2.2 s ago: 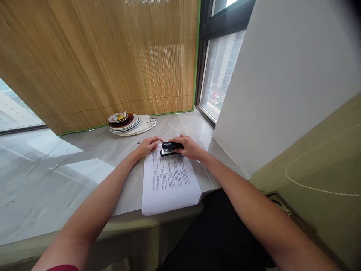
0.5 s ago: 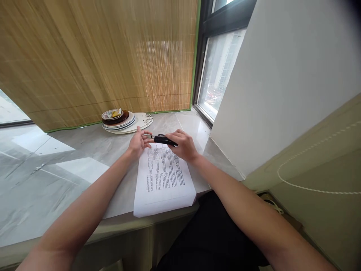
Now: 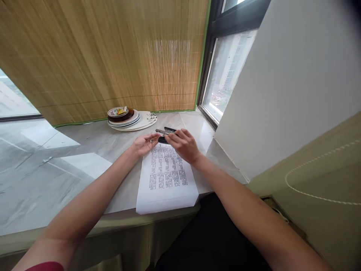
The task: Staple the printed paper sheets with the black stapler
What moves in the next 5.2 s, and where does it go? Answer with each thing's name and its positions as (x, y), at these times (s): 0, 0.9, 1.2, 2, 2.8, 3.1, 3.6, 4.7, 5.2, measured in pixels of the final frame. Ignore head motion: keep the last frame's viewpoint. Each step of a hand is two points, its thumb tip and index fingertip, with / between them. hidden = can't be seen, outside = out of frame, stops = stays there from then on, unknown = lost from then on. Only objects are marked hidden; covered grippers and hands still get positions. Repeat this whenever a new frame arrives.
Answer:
black stapler: (168, 135) (169, 151) (169, 151) (169, 151) (175, 141) (180, 138) (178, 142) (181, 142) (178, 148)
left hand: (152, 135)/(155, 133) (161, 140)/(161, 127) (146, 127)/(145, 126) (140, 141)/(141, 140) (149, 128)/(151, 133) (154, 131)/(156, 133) (162, 141)/(164, 141) (165, 145)/(166, 144) (169, 149)/(165, 142)
right hand: (170, 140)/(163, 140) (157, 141)/(152, 142) (180, 129)/(177, 128) (190, 132)/(185, 131) (172, 145)/(171, 141) (179, 141)/(178, 137) (177, 145)/(174, 140) (177, 145)/(174, 139) (173, 151)/(167, 145)

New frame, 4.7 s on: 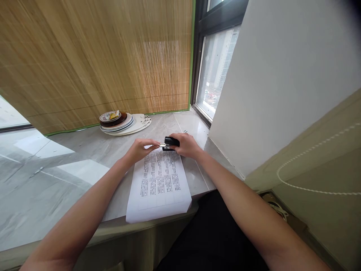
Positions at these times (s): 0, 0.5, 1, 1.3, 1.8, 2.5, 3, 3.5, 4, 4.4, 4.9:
black stapler: (172, 144) (168, 150) (185, 142) (191, 144) (183, 149) (181, 152) (180, 153) (180, 153) (179, 155) (191, 148) (158, 148)
left hand: (159, 148)/(160, 147) (163, 151)/(159, 144) (164, 159)/(166, 155) (167, 162)/(173, 155) (167, 167)/(182, 161) (168, 169)/(182, 163) (169, 169)/(182, 163) (169, 170)/(182, 163) (167, 170)/(182, 165) (167, 168)/(182, 161) (141, 137)/(146, 139)
right hand: (172, 147)/(168, 141) (167, 153)/(161, 147) (184, 146)/(181, 140) (190, 148)/(190, 144) (183, 155)/(181, 151) (181, 158)/(178, 156) (181, 158)/(177, 157) (180, 159)/(179, 158) (182, 162)/(179, 161) (193, 150)/(197, 149) (159, 153)/(162, 151)

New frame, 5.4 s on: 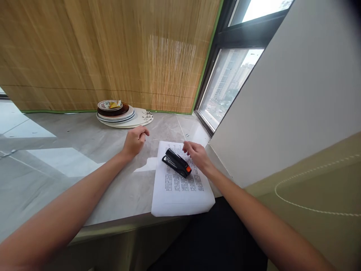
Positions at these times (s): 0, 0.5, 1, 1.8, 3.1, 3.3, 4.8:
black stapler: (177, 163) (177, 163) (177, 163) (160, 164) (163, 160) (161, 159) (167, 154)
printed paper sheets: (180, 178) (184, 172) (136, 187) (165, 180) stops
left hand: (143, 135)/(148, 137) (140, 134)/(144, 135) (118, 123)/(121, 122) (144, 155)/(153, 152) (148, 164)/(149, 157) (147, 163)/(147, 158) (135, 154)/(138, 152)
right hand: (178, 150)/(180, 154) (177, 143)/(183, 135) (127, 156)/(121, 150) (168, 159)/(168, 157) (178, 152)/(176, 159) (168, 154)/(167, 149) (166, 157)/(168, 151)

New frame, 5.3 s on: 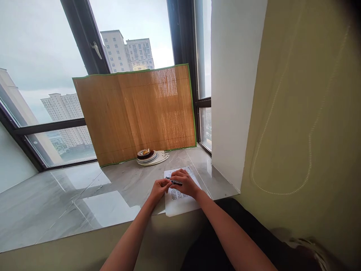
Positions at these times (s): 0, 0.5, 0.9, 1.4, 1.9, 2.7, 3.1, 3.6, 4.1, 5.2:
left hand: (173, 183)/(173, 186) (171, 180)/(171, 184) (161, 172)/(161, 173) (161, 176)/(164, 177) (161, 179)/(165, 178) (159, 181)/(163, 180) (162, 177)/(163, 177) (162, 177)/(164, 176) (163, 178)/(167, 176) (166, 179)/(167, 180)
right hand: (171, 185)/(171, 181) (174, 178)/(174, 180) (197, 168)/(196, 170) (202, 169)/(197, 164) (193, 173)/(188, 167) (191, 173)/(184, 170) (182, 172)/(182, 167) (179, 182)/(178, 175) (179, 182)/(179, 177) (176, 183)/(177, 178)

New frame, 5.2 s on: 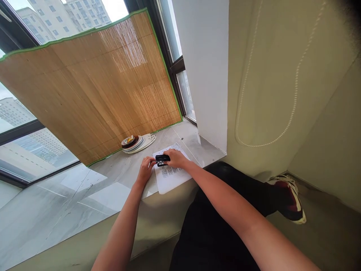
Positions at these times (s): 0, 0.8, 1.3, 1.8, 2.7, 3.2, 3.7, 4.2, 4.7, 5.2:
black stapler: (163, 160) (165, 156) (162, 161) (169, 155) (179, 145) (176, 147) (174, 149) (181, 143) (148, 155) (151, 155)
printed paper sheets: (171, 169) (171, 169) (171, 169) (171, 169) (171, 169) (171, 169) (171, 169) (171, 169) (171, 169) (188, 165)
left hand: (154, 161)/(156, 162) (154, 161)/(155, 161) (157, 163)/(153, 161) (157, 163)/(155, 163) (180, 165)/(185, 156) (180, 166)/(185, 157) (180, 166)/(185, 158) (179, 165)/(184, 157) (146, 148)/(150, 149) (143, 148)/(145, 150)
right hand: (165, 162)/(165, 158) (166, 159)/(165, 155) (164, 165)/(161, 160) (172, 158)/(167, 154) (184, 149)/(179, 145) (183, 150)/(177, 148) (185, 150)/(178, 151) (190, 142)/(186, 139) (161, 162)/(159, 159) (178, 143)/(178, 141)

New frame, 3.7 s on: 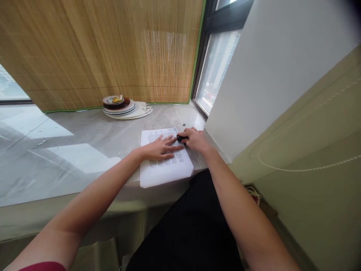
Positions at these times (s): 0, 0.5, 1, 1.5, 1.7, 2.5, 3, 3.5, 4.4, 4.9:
black stapler: (183, 139) (194, 134) (147, 137) (155, 142) (155, 142) (155, 142) (161, 153) (162, 155) (170, 155) (164, 167)
printed paper sheets: (165, 157) (165, 157) (165, 157) (181, 157) (170, 160) (165, 160) stops
left hand: (174, 157)/(182, 149) (174, 156)/(181, 148) (136, 119)/(141, 122) (133, 118)/(135, 121) (125, 116)/(124, 121) (138, 122)/(139, 128) (153, 151)/(154, 143) (152, 150)/(153, 143) (149, 147)/(147, 140) (126, 137)/(137, 134)
right hand: (184, 140)/(176, 138) (195, 133)/(191, 127) (152, 144)/(151, 140) (178, 128)/(178, 125) (161, 130)/(162, 125) (162, 142)/(151, 138) (159, 155)/(161, 147) (164, 141)/(161, 135) (157, 145)/(157, 136) (151, 145)/(145, 147)

